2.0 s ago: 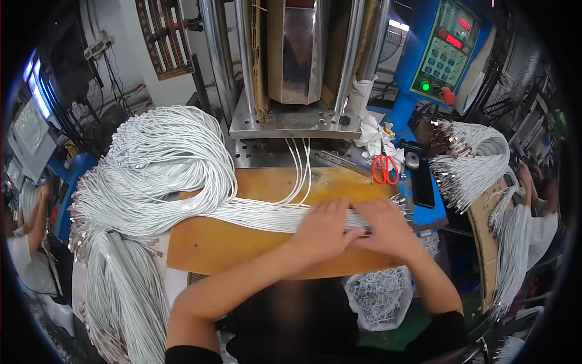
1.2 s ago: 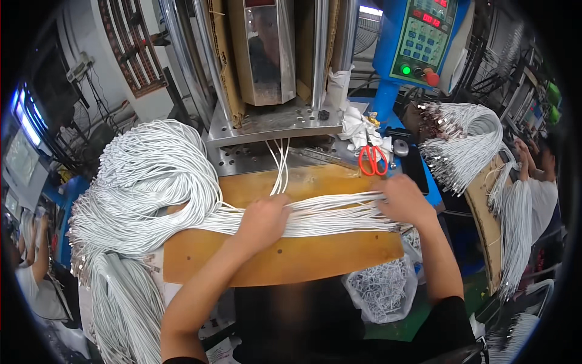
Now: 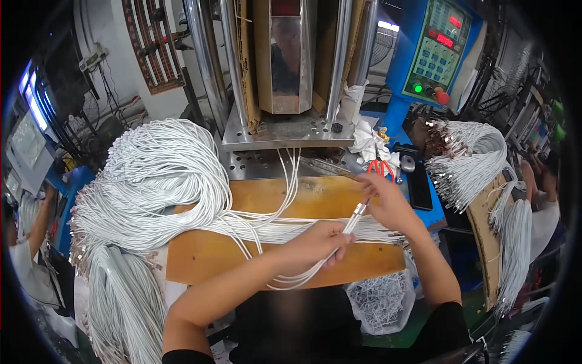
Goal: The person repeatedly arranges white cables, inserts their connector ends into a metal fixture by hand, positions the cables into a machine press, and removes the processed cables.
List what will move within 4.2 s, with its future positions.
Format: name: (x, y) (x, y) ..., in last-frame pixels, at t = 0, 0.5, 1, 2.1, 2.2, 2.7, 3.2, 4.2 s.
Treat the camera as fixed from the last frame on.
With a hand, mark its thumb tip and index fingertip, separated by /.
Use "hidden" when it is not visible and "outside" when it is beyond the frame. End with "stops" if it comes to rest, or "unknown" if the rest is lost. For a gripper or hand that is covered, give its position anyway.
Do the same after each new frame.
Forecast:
metal fixture bar: (335, 169) (334, 174) (326, 181) (321, 181) (331, 184) (332, 186) (331, 191) (346, 207)
small bunch of white cables: (318, 264) (311, 244) (315, 247) (316, 246) (317, 247) (321, 246) (320, 248) (318, 253)
left hand: (352, 232)/(353, 239) (331, 193)/(337, 203) (336, 210)/(337, 212) (335, 197)/(333, 209) (331, 196)/(332, 207) (332, 195)/(331, 208) (323, 197)/(321, 213) (299, 164)/(306, 165)
right hand: (358, 204)/(352, 193) (357, 183)/(354, 178) (343, 186)/(340, 199) (340, 195)/(332, 192) (346, 194)/(340, 193) (343, 201)/(342, 194) (343, 203)/(344, 196) (313, 133)/(314, 127)

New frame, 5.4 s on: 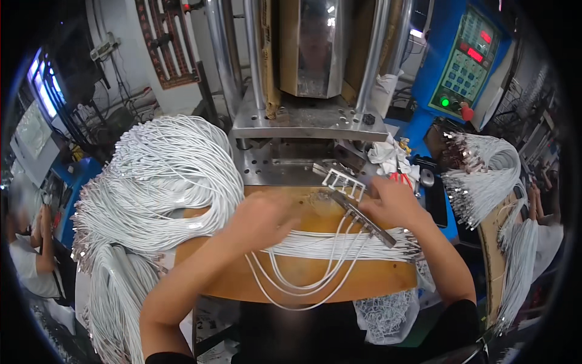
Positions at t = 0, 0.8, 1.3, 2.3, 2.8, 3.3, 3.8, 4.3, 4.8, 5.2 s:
small bunch of white cables: (333, 266) (317, 206) (313, 200) stops
left hand: (291, 217)/(287, 204) (327, 179)/(319, 182) (301, 162)/(297, 149) (294, 152)/(304, 132) (246, 278)/(245, 247) (231, 294)/(239, 264) (273, 306)/(278, 274) (346, 248)/(321, 212) (318, 233)/(306, 232) (308, 231)/(301, 234)
right hand: (367, 203)/(376, 196) (353, 128)/(348, 120) (327, 151)/(324, 137) (316, 148)/(314, 135) (367, 284)/(360, 249) (372, 288)/(362, 261) (361, 286)/(353, 249) (424, 197)/(424, 196) (363, 240)/(364, 225) (384, 234)/(389, 226)

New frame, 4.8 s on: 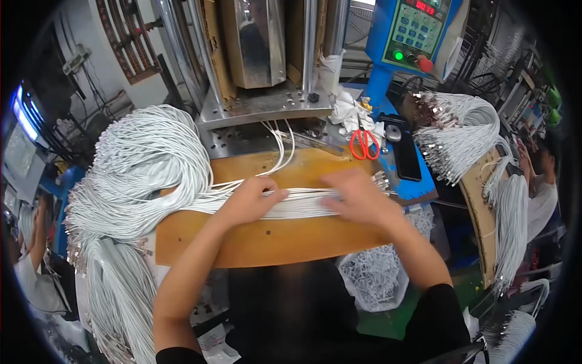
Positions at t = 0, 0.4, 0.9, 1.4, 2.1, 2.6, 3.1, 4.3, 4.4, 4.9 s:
metal fixture bar: (316, 143) (316, 143) (316, 143) (311, 140) (297, 153) (299, 153) (307, 156) (314, 165) (310, 164) (316, 169)
small bunch of white cables: (284, 157) (284, 157) (284, 157) (284, 157) (284, 157) (284, 157) (284, 157) (275, 165) (271, 170) (272, 171)
small bunch of white cables: (307, 191) (303, 190) (297, 243) (286, 223) (294, 226) (299, 223) (304, 220) (306, 219) (305, 220) (310, 222)
left hand: (284, 194)/(274, 195) (273, 192)/(268, 196) (333, 216)/(330, 228) (312, 163)/(315, 174) (319, 181)/(318, 187) (315, 173)/(313, 184) (310, 171)/(309, 182) (284, 136)/(284, 143) (278, 147)/(279, 155) (279, 145)/(281, 154)
right hand: (330, 196)/(330, 182) (352, 190)/(357, 182) (326, 189)/(320, 178) (331, 152)/(325, 140) (324, 159)/(315, 164) (325, 166)/(318, 168) (325, 176)/(323, 169) (330, 168)/(333, 173) (328, 167)/(332, 174) (319, 131)/(319, 121)

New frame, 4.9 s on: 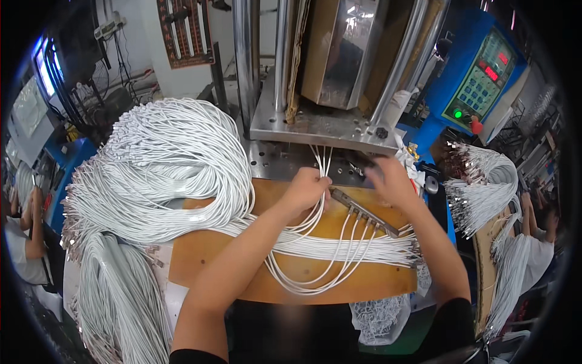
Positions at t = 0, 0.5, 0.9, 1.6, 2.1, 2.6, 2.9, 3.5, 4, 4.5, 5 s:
metal fixture bar: hidden hidden (316, 163) (362, 178) stops
small bunch of white cables: (319, 205) (324, 198) (342, 223) hidden hidden hidden hidden hidden hidden hidden hidden
small bunch of white cables: (346, 260) (346, 260) (346, 260) (343, 259) (327, 209) (324, 202) (325, 200) (332, 198) stops
white plastic runner: hidden hidden (338, 170) (363, 188) (363, 188) (363, 188) (363, 188) (363, 188) (363, 188) (359, 181) hidden
left hand: (330, 179)/(329, 188) (336, 171)/(337, 180) (351, 234)/(343, 242) (334, 196)/(328, 187) (343, 174)/(335, 174) (322, 154)/(318, 141) (322, 151)/(320, 136) (244, 293)/(255, 264) (241, 291)/(252, 264) (350, 269)/(351, 247) (304, 235)/(301, 230)
right hand: (370, 172)/(371, 160) (349, 131)/(351, 123) (353, 168)/(359, 169) (387, 220)/(389, 218) (354, 139)/(354, 132) (341, 150)/(339, 140) (331, 151)/(326, 137) (375, 295)/(370, 268) (376, 292)/(370, 266) (369, 183)/(370, 177) (433, 269)/(437, 261)

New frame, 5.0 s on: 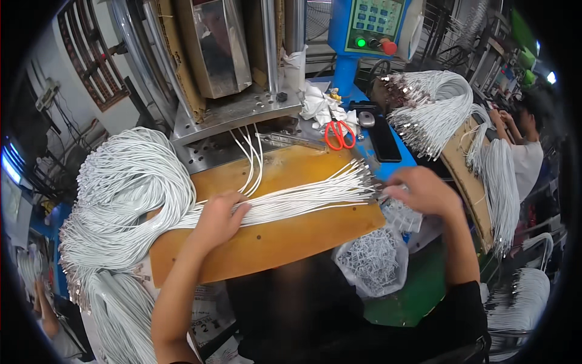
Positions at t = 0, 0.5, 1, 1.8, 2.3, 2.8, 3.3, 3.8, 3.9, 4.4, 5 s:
metal fixture bar: (298, 141) (298, 141) (298, 141) (290, 152) (279, 159) (287, 160) (289, 161) (302, 158) (289, 162) (284, 162) (297, 166)
small bunch of white cables: hidden (259, 181) (277, 236) (283, 227) (285, 223) (286, 222) (286, 221) (295, 216) (287, 220) stops
left hand: (247, 208)/(244, 204) (199, 200)/(209, 211) (305, 174)/(309, 186) (302, 182)/(303, 188) (298, 177)/(297, 189) (290, 172)/(293, 182) (278, 170)/(283, 177) (255, 156)/(254, 153) (239, 148)/(239, 146) (259, 149)/(261, 159) (261, 147)/(265, 155)
right hand: (391, 196)/(395, 188) (324, 183)/(327, 177) (313, 175)/(300, 159) (307, 158)/(302, 168) (304, 163)/(295, 167) (303, 175)/(301, 169) (305, 173)/(303, 167) (312, 163)/(313, 160) (304, 167)/(305, 164) (309, 163)/(309, 164) (312, 138)/(307, 125)

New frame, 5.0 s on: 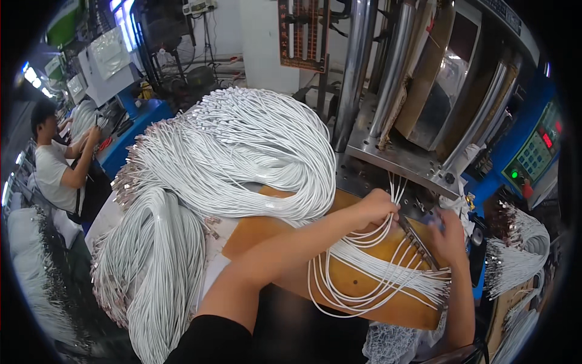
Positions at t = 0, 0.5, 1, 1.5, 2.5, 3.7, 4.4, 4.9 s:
metal fixture bar: hidden hidden (393, 188) (426, 211) stops
small bunch of white cables: (387, 220) (394, 212) (397, 237) (319, 167) hidden hidden hidden hidden
small bunch of white cables: (387, 278) (387, 278) (387, 278) (388, 281) (387, 230) (386, 220) (393, 221) (393, 221)
white plastic runner: hidden hidden (403, 196) (417, 218) stops
left hand: (400, 203)/(396, 212) (402, 196)/(401, 203) (399, 245)/(391, 254) (305, 150)/(293, 153) (400, 196)/(396, 190) (374, 171)/(378, 159) (274, 283)/(293, 255) (279, 284)/(297, 254)
right hand: (435, 223)/(439, 210) (417, 170)/(423, 161) (417, 196)/(419, 199) (429, 251)/(433, 248) (424, 169)/(422, 160) (409, 177)/(409, 165) (401, 318)/(416, 288) (400, 320)/(420, 288)

